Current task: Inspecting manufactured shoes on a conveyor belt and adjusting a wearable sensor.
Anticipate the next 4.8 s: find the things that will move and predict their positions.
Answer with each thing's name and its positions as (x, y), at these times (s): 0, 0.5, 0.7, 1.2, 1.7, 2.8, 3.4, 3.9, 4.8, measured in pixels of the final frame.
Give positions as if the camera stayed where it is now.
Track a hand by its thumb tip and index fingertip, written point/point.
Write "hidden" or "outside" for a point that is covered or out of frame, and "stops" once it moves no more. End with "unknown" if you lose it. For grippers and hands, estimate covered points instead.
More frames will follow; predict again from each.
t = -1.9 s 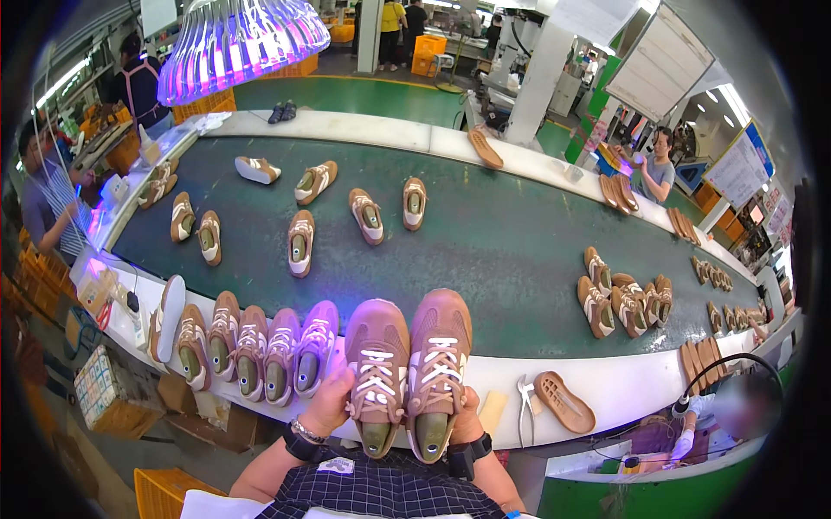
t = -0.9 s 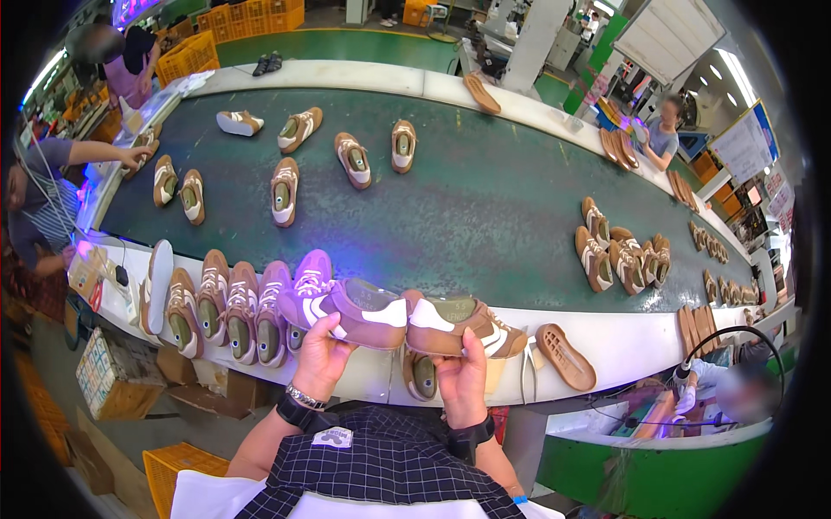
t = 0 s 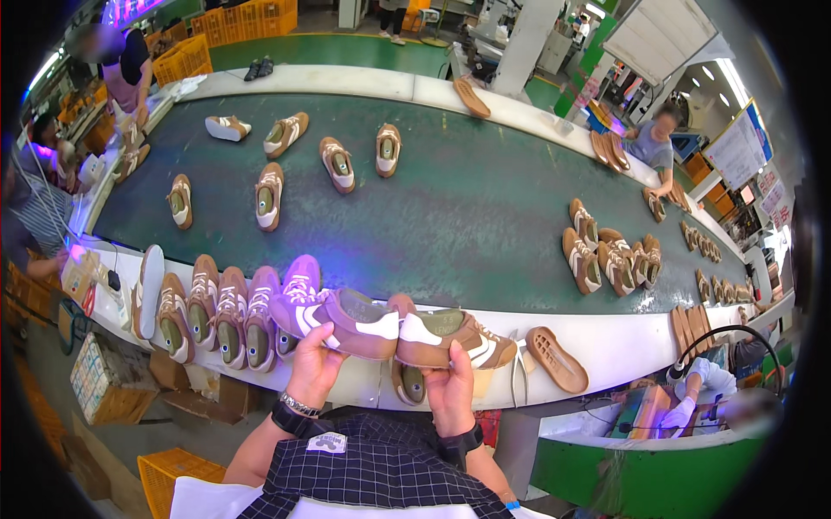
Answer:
brown sneaker with white laces: (338, 320) (339, 318) (358, 324) (352, 214) stops
brown sneaker with white laces: (454, 341) (464, 340) (445, 346) (459, 281) (435, 195) stops
left hand: (328, 325)/(332, 308) (333, 326)/(335, 306) (340, 312)/(360, 300) (338, 252)/(334, 256) (291, 224)/(289, 225) (393, 395)/(404, 382) (408, 471)/(407, 460) (423, 295)/(437, 274) (379, 232)/(376, 215)
right hand: (458, 345)/(449, 328) (462, 346)/(457, 326) (467, 351)/(445, 336) (493, 275)/(466, 270) (338, 306)/(338, 290) (303, 379)/(303, 371) (310, 364)/(306, 372) (343, 327)/(337, 309) (304, 341)/(313, 312)

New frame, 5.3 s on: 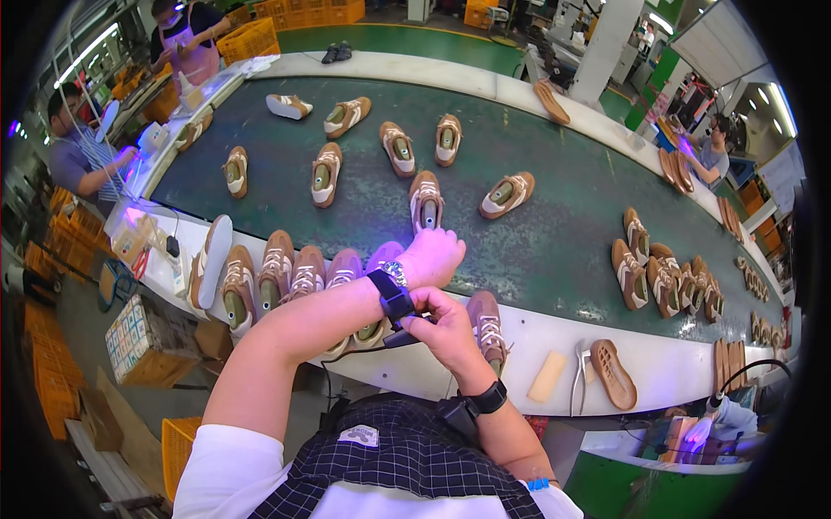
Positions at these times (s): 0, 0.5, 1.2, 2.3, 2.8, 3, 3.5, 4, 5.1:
black sensor with strap and cable: (400, 315) (411, 324) (440, 342) (472, 263) (483, 260) (464, 255) (483, 235) (502, 255) (481, 256)
black elastic loop with blue clip: hidden hidden hidden (353, 408) (285, 378) (274, 331) (405, 234) (460, 231) (492, 275)
left hand: (446, 261)/(450, 252) (441, 292)/(439, 288) (431, 339)/(432, 337) (351, 421)/(356, 412) (285, 359)/(283, 373) (279, 330)/(283, 328) (428, 229)/(399, 216) (478, 202)/(468, 211) (493, 269)/(482, 253)
right hand: (403, 322)/(405, 305) (403, 314)/(399, 312) (438, 315)/(432, 313) (480, 231)/(475, 235) (490, 232)/(485, 232) (470, 230)/(465, 228) (480, 216)/(476, 210) (502, 243)/(498, 232) (474, 284)/(480, 269)

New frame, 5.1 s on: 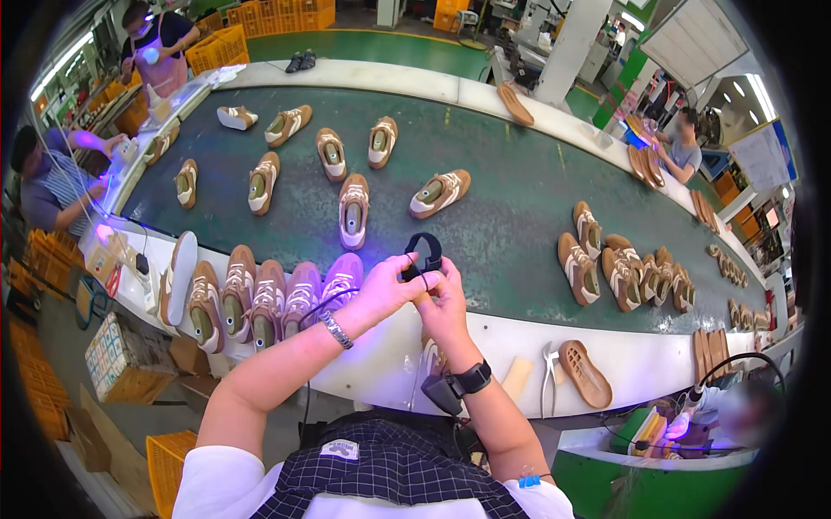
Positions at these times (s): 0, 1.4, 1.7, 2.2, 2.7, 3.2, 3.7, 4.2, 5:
black sensor with strap and cable: (419, 263) (392, 322) (393, 373) (401, 369) (352, 281) (378, 299) (372, 313) (377, 257) (352, 338)
black elastic loop with blue clip: (426, 283) (425, 328) (421, 345) (381, 399) (391, 361) (391, 361) (391, 361) (391, 361) hidden
left hand: (430, 276)/(422, 260) (372, 332)/(372, 332) (350, 375)/(359, 375) (337, 355)/(353, 361) (329, 320)/(341, 313) (353, 331)/(364, 321) (353, 286)/(321, 239) (383, 198)/(313, 137) (373, 122)/(389, 128)
right hand: (413, 291)/(418, 277) (415, 327)/(415, 330) (401, 330)/(401, 329) (357, 378)/(348, 381) (407, 334)/(416, 321) (389, 325)/(397, 289) (368, 347)/(392, 280) (379, 307)/(401, 232) (352, 385)/(369, 307)

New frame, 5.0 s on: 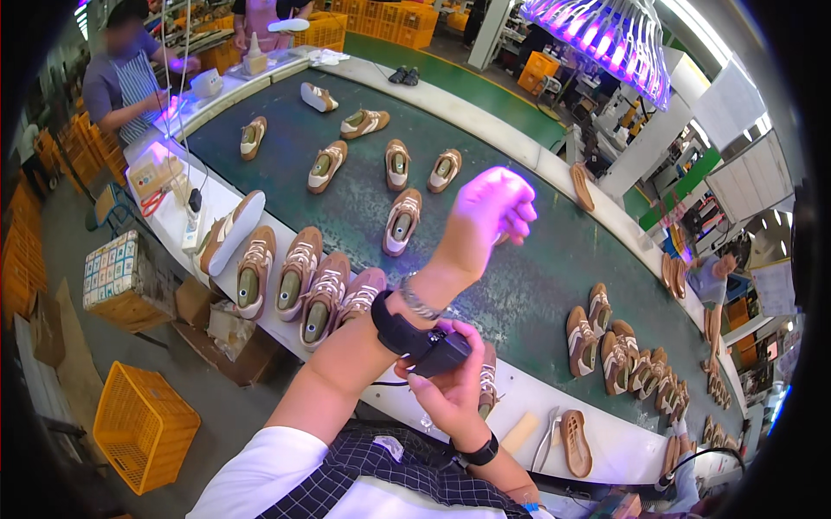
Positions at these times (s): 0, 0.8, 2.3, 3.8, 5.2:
black sensor with strap and cable: (426, 343) (433, 355) (405, 410) (415, 428) (443, 394)
left hand: (511, 181)/(521, 191) (547, 226)/(547, 235) (586, 370)/(574, 377) (575, 401)/(570, 403) (562, 374)/(558, 374)
right hand: (411, 382)/(448, 321) (416, 387)/(466, 337) (422, 404)/(430, 377) (440, 415)/(423, 412) (446, 398)/(445, 389)

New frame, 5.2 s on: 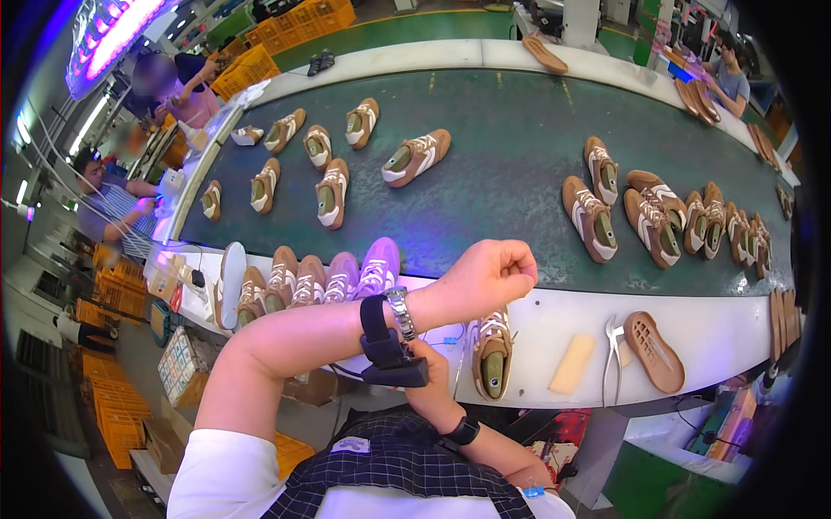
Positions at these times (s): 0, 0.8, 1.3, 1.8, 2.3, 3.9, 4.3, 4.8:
black sensor with strap and cable: (388, 356) (424, 385) (426, 394) (418, 411) (415, 396) hidden hidden hidden
left hand: (528, 287)/(525, 287) (569, 393)/(566, 390) (573, 403)/(571, 400) (579, 412)/(579, 410) (548, 301)/(556, 311) (430, 344)/(438, 343) (438, 348)/(448, 343) (432, 344)/(442, 338)
right hand: (396, 359)/(389, 350) (447, 328)/(431, 318) (438, 347)/(437, 321) (419, 359)/(419, 341) (426, 343)/(414, 328) (466, 322)/(464, 316) stops

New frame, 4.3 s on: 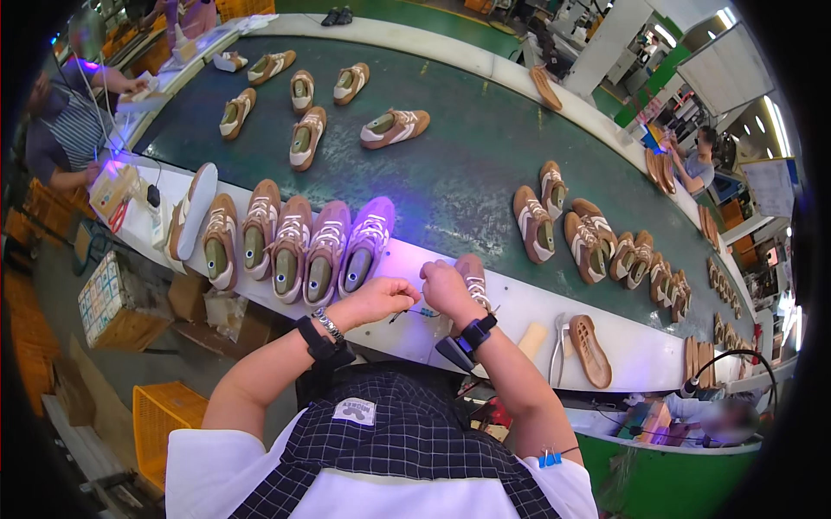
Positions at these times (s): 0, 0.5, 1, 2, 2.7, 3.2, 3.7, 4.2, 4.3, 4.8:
black elastic loop with blue clip: (421, 310) (418, 299) (421, 219) hidden (422, 323) (366, 363) (345, 302) (283, 307) (274, 306) hidden
left hand: (410, 305)/(417, 302) (406, 299)/(413, 296) (440, 196)/(407, 157) (423, 115)/(446, 116) (596, 385)/(593, 394) (597, 442)/(597, 439) (679, 85)/(679, 105) (497, 50)/(495, 58) (496, 75)/(491, 82) (467, 135)/(466, 132)
right hand: (427, 286)/(426, 277) (428, 283)/(425, 279) (435, 254)/(429, 251) (377, 342)/(366, 328) (426, 331)/(384, 326) (429, 354)/(342, 349) (352, 311)/(330, 321) (342, 348)/(322, 357) (346, 355)/(325, 363) (320, 353)/(326, 296)

